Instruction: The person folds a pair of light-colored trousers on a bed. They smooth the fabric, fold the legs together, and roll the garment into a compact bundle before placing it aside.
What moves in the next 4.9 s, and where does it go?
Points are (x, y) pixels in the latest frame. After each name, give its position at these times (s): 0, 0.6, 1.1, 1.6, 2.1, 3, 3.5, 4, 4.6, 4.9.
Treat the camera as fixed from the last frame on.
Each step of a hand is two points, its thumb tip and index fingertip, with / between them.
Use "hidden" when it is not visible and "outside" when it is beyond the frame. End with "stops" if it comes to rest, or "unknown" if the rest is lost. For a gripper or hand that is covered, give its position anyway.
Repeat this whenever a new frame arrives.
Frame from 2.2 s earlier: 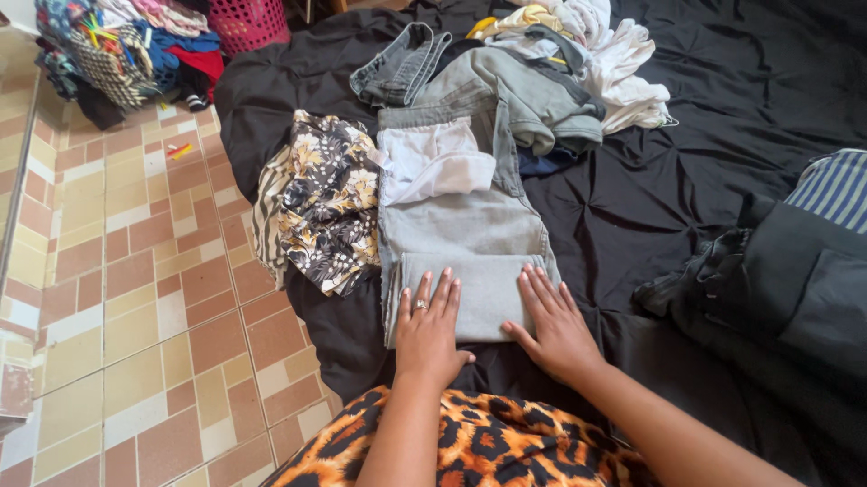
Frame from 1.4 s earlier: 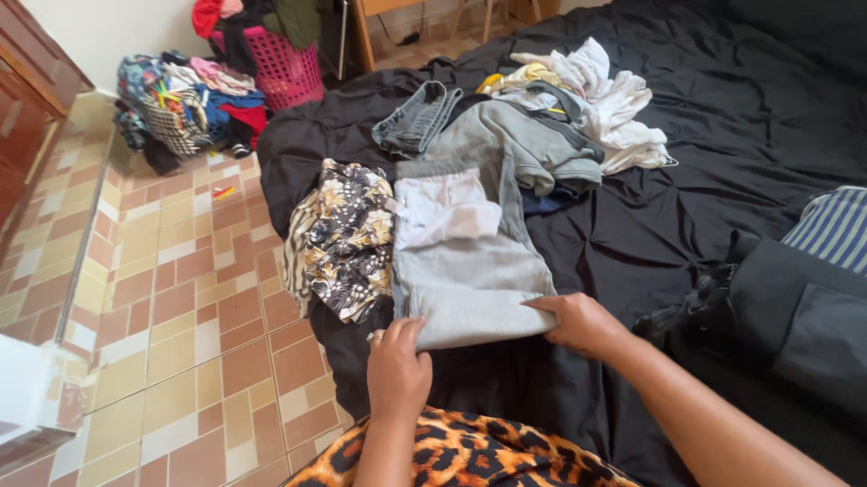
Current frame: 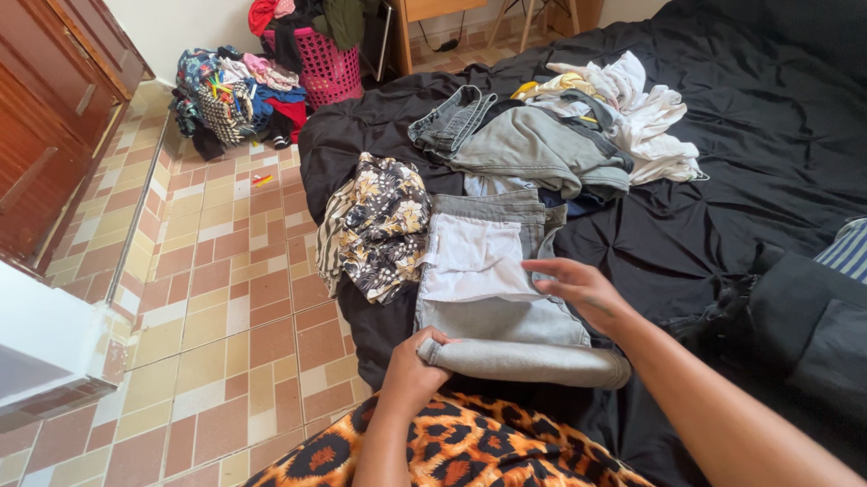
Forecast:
light grey trousers with white pocket lining: (494, 300) (488, 307) (493, 299) (491, 298) (493, 282) (491, 281) (492, 284) (504, 310) (501, 311) (497, 315)
left hand: (458, 357)/(450, 352) (445, 362)/(445, 338) (440, 343)/(439, 319) (437, 328)/(431, 316) (430, 327)/(414, 323) (439, 327)/(408, 317) (428, 320)/(411, 320) (429, 326)/(413, 333) (524, 375)/(521, 323) (534, 396)/(535, 342)
right hand: (543, 286)/(528, 268) (534, 329)/(517, 327) (592, 382)/(577, 325) (575, 362)/(571, 344) (564, 308)/(572, 321) (554, 301)/(568, 307) (555, 305)/(569, 310) (573, 334)/(585, 337) (597, 270)/(598, 265) (558, 256)/(567, 239)

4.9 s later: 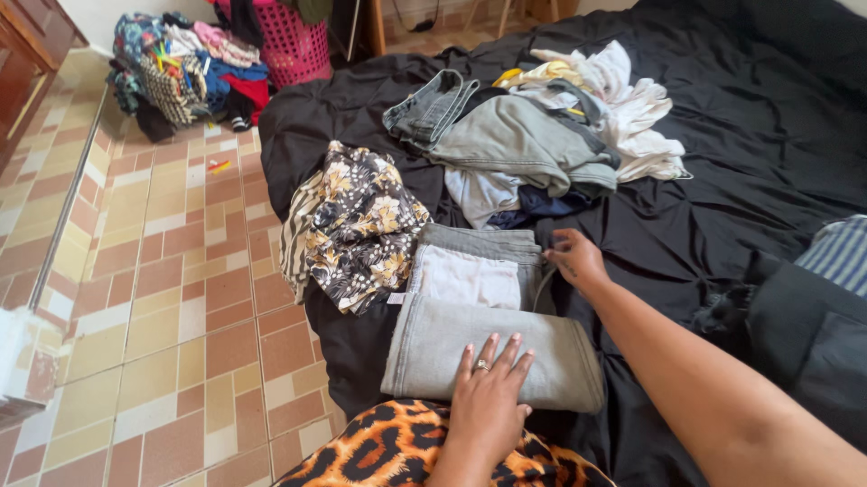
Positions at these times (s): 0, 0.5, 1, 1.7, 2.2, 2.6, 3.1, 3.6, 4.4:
left hand: (528, 408)/(529, 350) (525, 403)/(525, 347) (526, 406)/(526, 351) (524, 403)/(526, 349) (524, 403)/(525, 350) (524, 402)/(525, 348) (525, 404)/(526, 350) (498, 398)/(527, 349) (471, 389)/(503, 327)
right hand: (547, 254)/(556, 236) (549, 276)/(549, 261) (550, 261)/(553, 248) (550, 243)/(543, 259) (534, 260)/(556, 241) (538, 255)/(557, 250) (533, 270)/(524, 252) (550, 286)/(530, 257) (578, 397)/(564, 331)

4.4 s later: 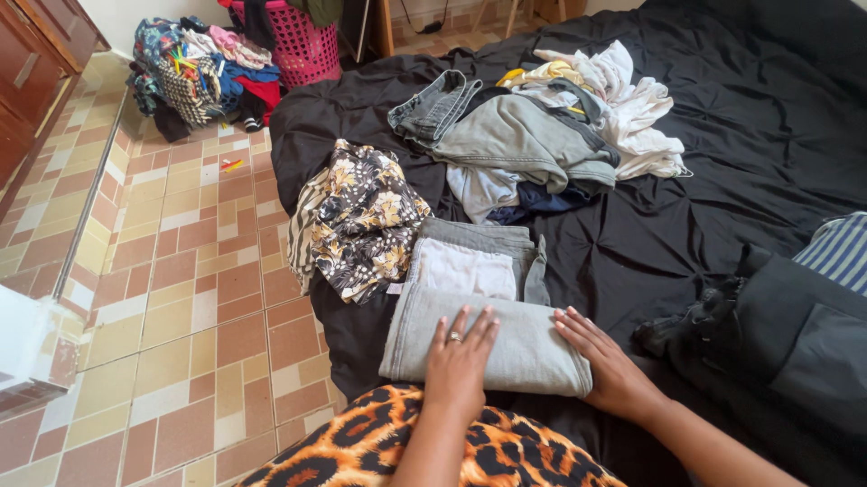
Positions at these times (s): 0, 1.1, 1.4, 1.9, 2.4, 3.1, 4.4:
light grey trousers with white pocket lining: (485, 306) (491, 251) (495, 249) (492, 254) (498, 288) (495, 315) (478, 309)
left hand: (463, 378)/(495, 319) (443, 305)/(409, 269) (439, 273)/(403, 248) (434, 242)/(421, 264) (398, 282)/(411, 303) (473, 319)/(458, 304) (552, 382)/(546, 347)
right hand: (567, 388)/(554, 323) (562, 254)/(558, 267) (556, 247)/(550, 266) (551, 246)/(549, 273) (564, 270)/(550, 292) (557, 336)/(535, 354) (559, 344)/(538, 358)

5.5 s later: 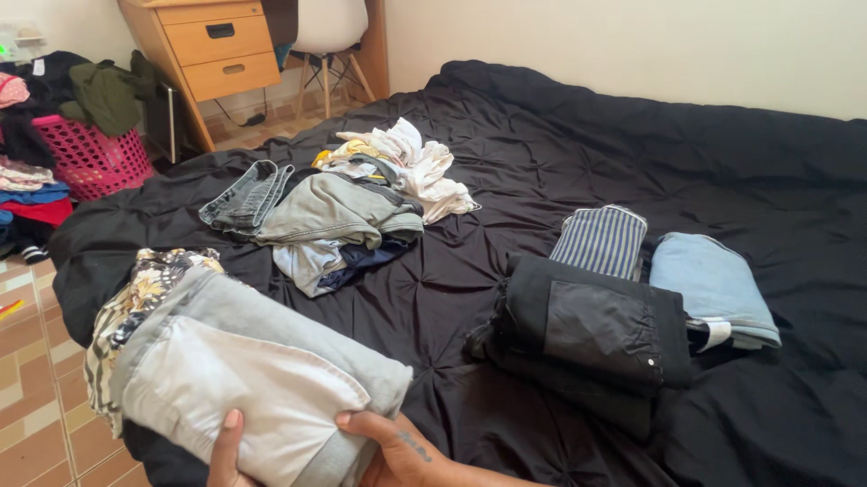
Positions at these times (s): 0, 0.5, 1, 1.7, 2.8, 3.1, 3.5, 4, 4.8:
light grey trousers with white pocket lining: (257, 379) (273, 382) (299, 391) (405, 260) (524, 215) (547, 193) stops
left hand: (241, 395)/(268, 388) (262, 407)/(273, 402) (285, 409)/(310, 392) (324, 423)/(317, 426) (446, 291)/(428, 277) (550, 202)/(532, 188) (550, 251)/(546, 228) (543, 255)/(541, 235) (540, 264)/(530, 236)
right hand: (343, 419)/(324, 388) (380, 336)/(388, 298) (385, 465)/(369, 420) (452, 251)/(431, 258) (533, 236)/(526, 238) (545, 236)/(536, 239) (550, 233)/(546, 239) (534, 224)/(552, 218) (528, 237)/(528, 238)

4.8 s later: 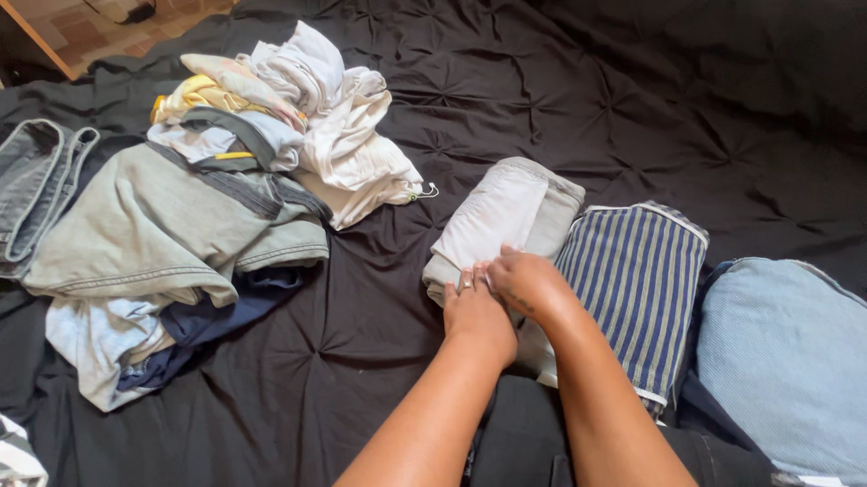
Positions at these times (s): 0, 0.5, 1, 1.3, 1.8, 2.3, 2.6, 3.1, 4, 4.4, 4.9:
light grey trousers with white pocket lining: (504, 227) (483, 309) stops
grey-green jeans with dark pocket lining: (149, 223) (149, 223) (149, 223) (214, 216) (32, 309) outside outside outside outside outside outside
left hand: (505, 329)/(493, 268) (399, 324)/(392, 286) (146, 473)/(111, 402) outside outside outside unknown
right hand: (492, 262)/(494, 256) (498, 273)/(471, 258) (284, 255)/(302, 222) (244, 300)/(239, 287) outside unknown

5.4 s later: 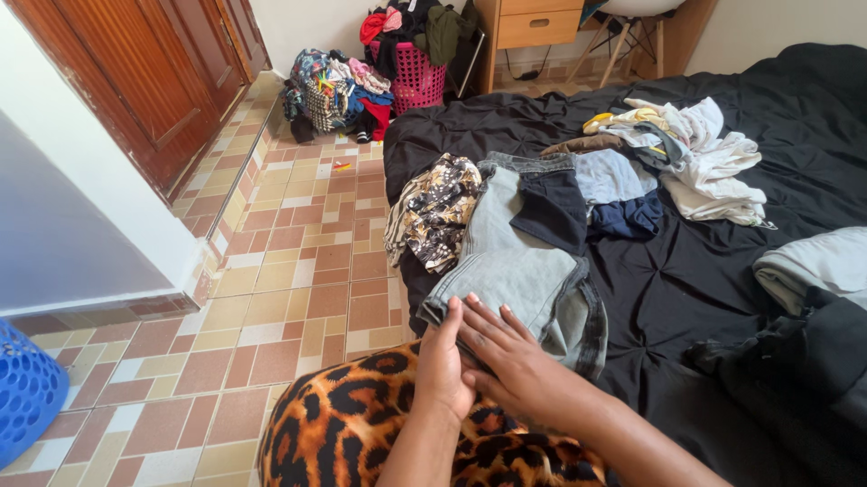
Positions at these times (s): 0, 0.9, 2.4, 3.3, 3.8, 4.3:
left hand: (450, 297)/(474, 298) (415, 291)/(443, 286) (404, 291)/(447, 284) (433, 291)/(453, 291) (434, 309)/(446, 303) (459, 283)/(462, 278)
right hand: (463, 374)/(452, 311) (495, 374)/(463, 341) (508, 341)/(485, 315) (524, 366)/(486, 330) (512, 381)/(485, 357) (545, 235)/(534, 223)

